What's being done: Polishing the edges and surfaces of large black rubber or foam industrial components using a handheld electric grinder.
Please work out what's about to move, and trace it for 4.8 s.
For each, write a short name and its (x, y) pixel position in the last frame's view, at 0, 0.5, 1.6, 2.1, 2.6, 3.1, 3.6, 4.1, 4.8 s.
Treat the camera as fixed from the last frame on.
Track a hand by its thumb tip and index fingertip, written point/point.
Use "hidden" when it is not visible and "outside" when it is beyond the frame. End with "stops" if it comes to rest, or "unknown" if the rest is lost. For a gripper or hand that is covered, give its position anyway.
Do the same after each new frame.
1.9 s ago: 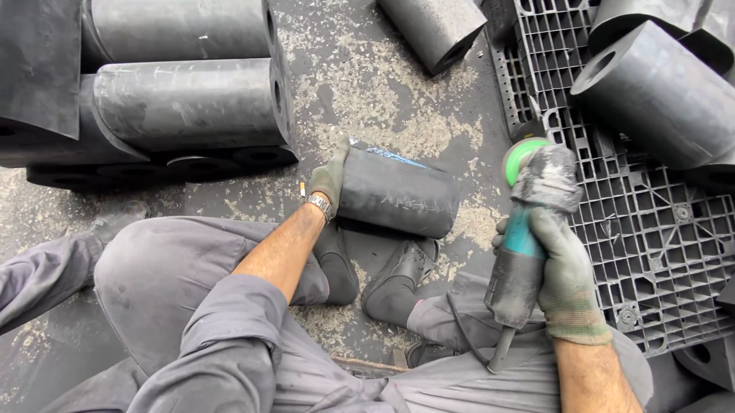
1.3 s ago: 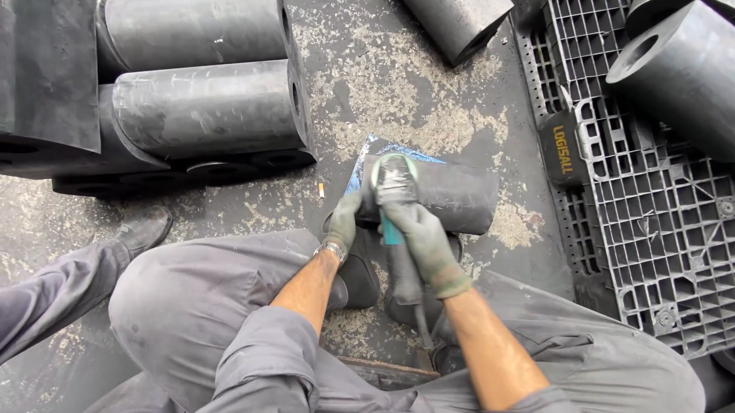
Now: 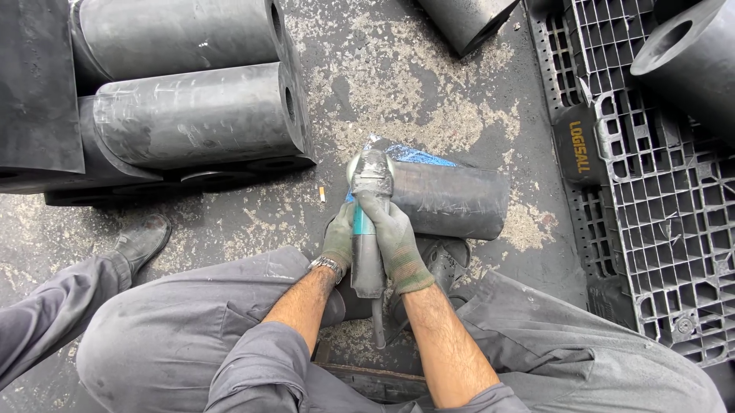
teal angle grinder with green pad: (369, 216) (408, 219) (481, 220) (483, 217) (580, 222) outside (688, 339) (676, 338) (527, 298)
black D-shaped rubber block with hole: (434, 200) (438, 199) (420, 196) (419, 194) (424, 192) (426, 191) (405, 181) (416, 190) (412, 147)
left hand: (363, 222)/(359, 203) (375, 221)/(361, 198) (375, 218)/(360, 197) (378, 217)/(360, 195) (374, 209)/(358, 200) (370, 173)/(361, 191) (346, 183)/(354, 194) (350, 168)/(361, 181) (353, 150)/(345, 169)
right hand: (368, 195)/(362, 205) (413, 195)/(400, 206) (502, 194)/(476, 202) (503, 192)/(476, 201) (622, 208)/(583, 200) outside/(724, 312) outside/(675, 306) outside/(668, 301) (544, 281)/(511, 278)

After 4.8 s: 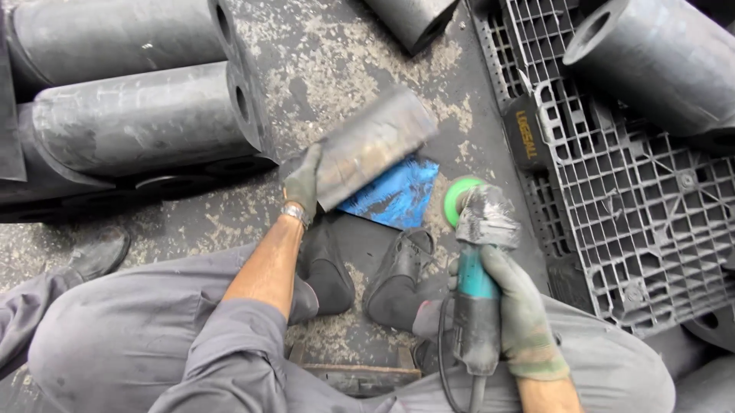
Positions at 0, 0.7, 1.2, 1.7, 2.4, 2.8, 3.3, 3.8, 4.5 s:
teal angle grinder with green pad: (479, 273) (369, 274) (337, 278) (380, 269) (426, 260) (427, 259) (440, 257) (526, 241) (613, 275)
black D-shaped rubber block with hole: (372, 147) (382, 172) (383, 172) stops
left hand: (314, 152)/(310, 172) (330, 151)/(332, 167) (331, 152)/(334, 168) (332, 151)/(333, 169) (332, 150)/(333, 168) (330, 149)/(331, 166) (331, 149)/(333, 164) (337, 148)/(321, 164) (437, 208)/(463, 174)
right hand: (491, 255)/(465, 257) (354, 271)/(355, 262) (322, 275)/(326, 271) (372, 257)/(370, 260) (426, 243)/(417, 247) (427, 244)/(417, 248) (443, 238)/(431, 244) (560, 224)/(520, 218) (676, 269)/(597, 249)

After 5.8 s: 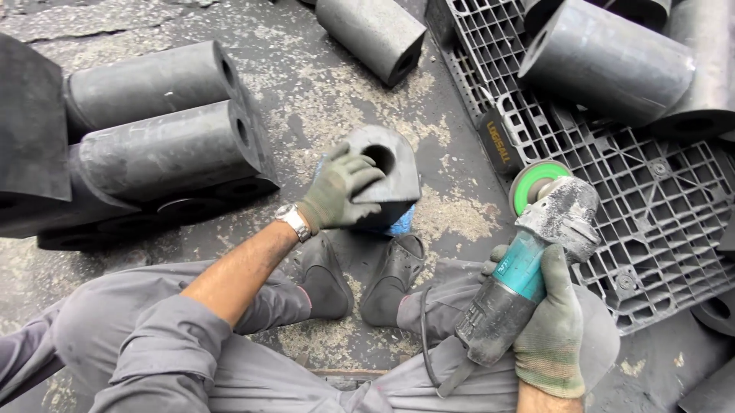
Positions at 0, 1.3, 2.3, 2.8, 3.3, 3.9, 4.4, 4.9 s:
teal angle grinder with green pad: (525, 264) (365, 300) (352, 293) (375, 289) (380, 287) (399, 283) (470, 294) (412, 318)
black D-shaped rubber block with hole: (379, 172) (359, 167) (359, 167) (359, 167) (359, 167) (359, 167) (366, 171) (368, 189)
left hand: (376, 212)/(380, 175) (345, 320)/(360, 299) (332, 317)/(343, 288) (354, 312)/(362, 284) (365, 307)/(373, 281) (378, 297)/(383, 274) (369, 167)/(318, 147) (359, 174)/(375, 142)
right hand: (562, 251)/(517, 243) (366, 296)/(362, 287) (350, 290)/(347, 282) (377, 287)/(370, 281) (386, 283)/(380, 277) (404, 277)/(393, 273) (490, 285)/(460, 273) (406, 314)/(400, 312)

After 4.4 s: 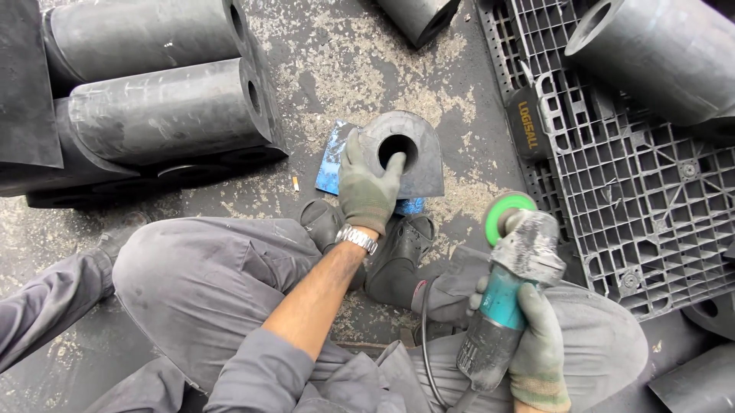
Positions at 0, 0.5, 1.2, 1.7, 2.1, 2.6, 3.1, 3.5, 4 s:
teal angle grinder with green pad: (508, 296) (446, 317) (402, 317) (436, 302) (436, 302) (430, 302) (428, 305) (417, 309) (441, 304)
black D-shaped rubber block with hole: (400, 158) (399, 177) stops
left hand: (403, 155)/(348, 129) (391, 161)/(410, 127) stops
right hand: (532, 289)/(495, 273) (442, 314)/(432, 309) (393, 315)/(389, 308) (432, 292)/(420, 293) (433, 290)/(420, 289) (426, 293)/(418, 289) (423, 295)/(415, 295) (415, 305)/(409, 299) (440, 289)/(430, 294)

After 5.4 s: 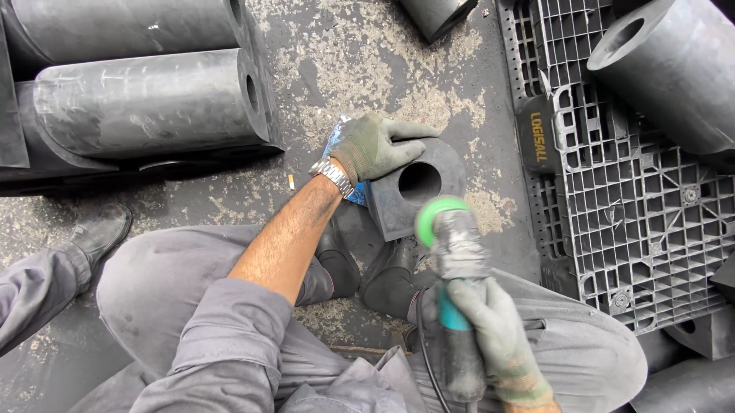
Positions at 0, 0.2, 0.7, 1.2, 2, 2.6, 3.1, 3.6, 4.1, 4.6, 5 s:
teal angle grinder with green pad: (457, 298) (432, 301) (439, 301) (437, 307) (443, 304) (423, 315) (429, 313) (422, 311) (422, 287) (416, 281) (427, 295)
right hand: (459, 283)/(444, 284) (429, 292)/(420, 290) (435, 288)/(425, 283) (434, 299)/(424, 295) (443, 297)/(432, 291) (423, 311)/(417, 304) (427, 307)/(420, 300) (422, 307)/(416, 298) (419, 286)/(416, 274) (411, 281)/(409, 273) (420, 290)/(417, 281)

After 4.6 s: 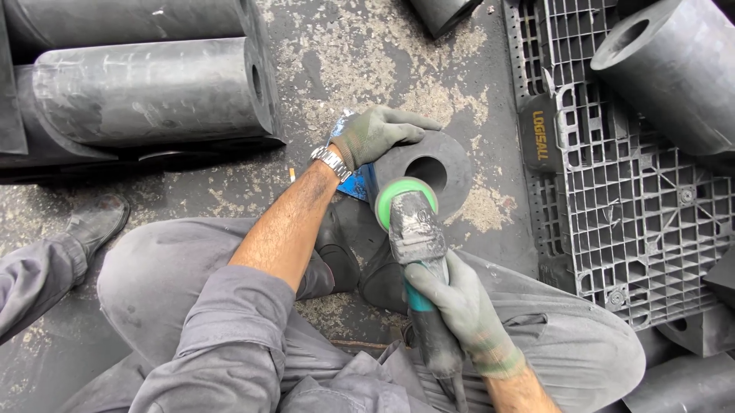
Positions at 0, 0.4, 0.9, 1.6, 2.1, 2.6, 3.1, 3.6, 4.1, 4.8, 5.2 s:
teal angle grinder with green pad: (420, 275) (431, 289) (429, 298) (453, 310) (463, 299) (460, 288) (501, 301) (491, 320) (462, 319) (462, 312) (429, 313)
black D-shaped rubber block with hole: (420, 178) (423, 181) (424, 179) (421, 181) (421, 182) (420, 181) (419, 178) (429, 188) (409, 198) (410, 192) (409, 192)
left hand: (419, 137)/(434, 128) (421, 138)/(435, 129) (422, 137)/(437, 127) (421, 136)/(437, 125) (422, 136)/(437, 124) (419, 137)/(435, 125) (419, 133)/(433, 122) (426, 175)/(412, 144) (421, 169)/(426, 135) (412, 148)/(423, 140) (412, 147)/(426, 138)
right hand: (416, 275)/(413, 267) (425, 284)/(420, 275) (425, 295)/(419, 279) (447, 304)/(440, 285) (460, 285)/(448, 279) (460, 274)/(446, 270) (507, 287)/(483, 283) (503, 304)/(475, 303) (464, 307)/(451, 301) (456, 301)/(444, 297) (427, 310)/(422, 298)

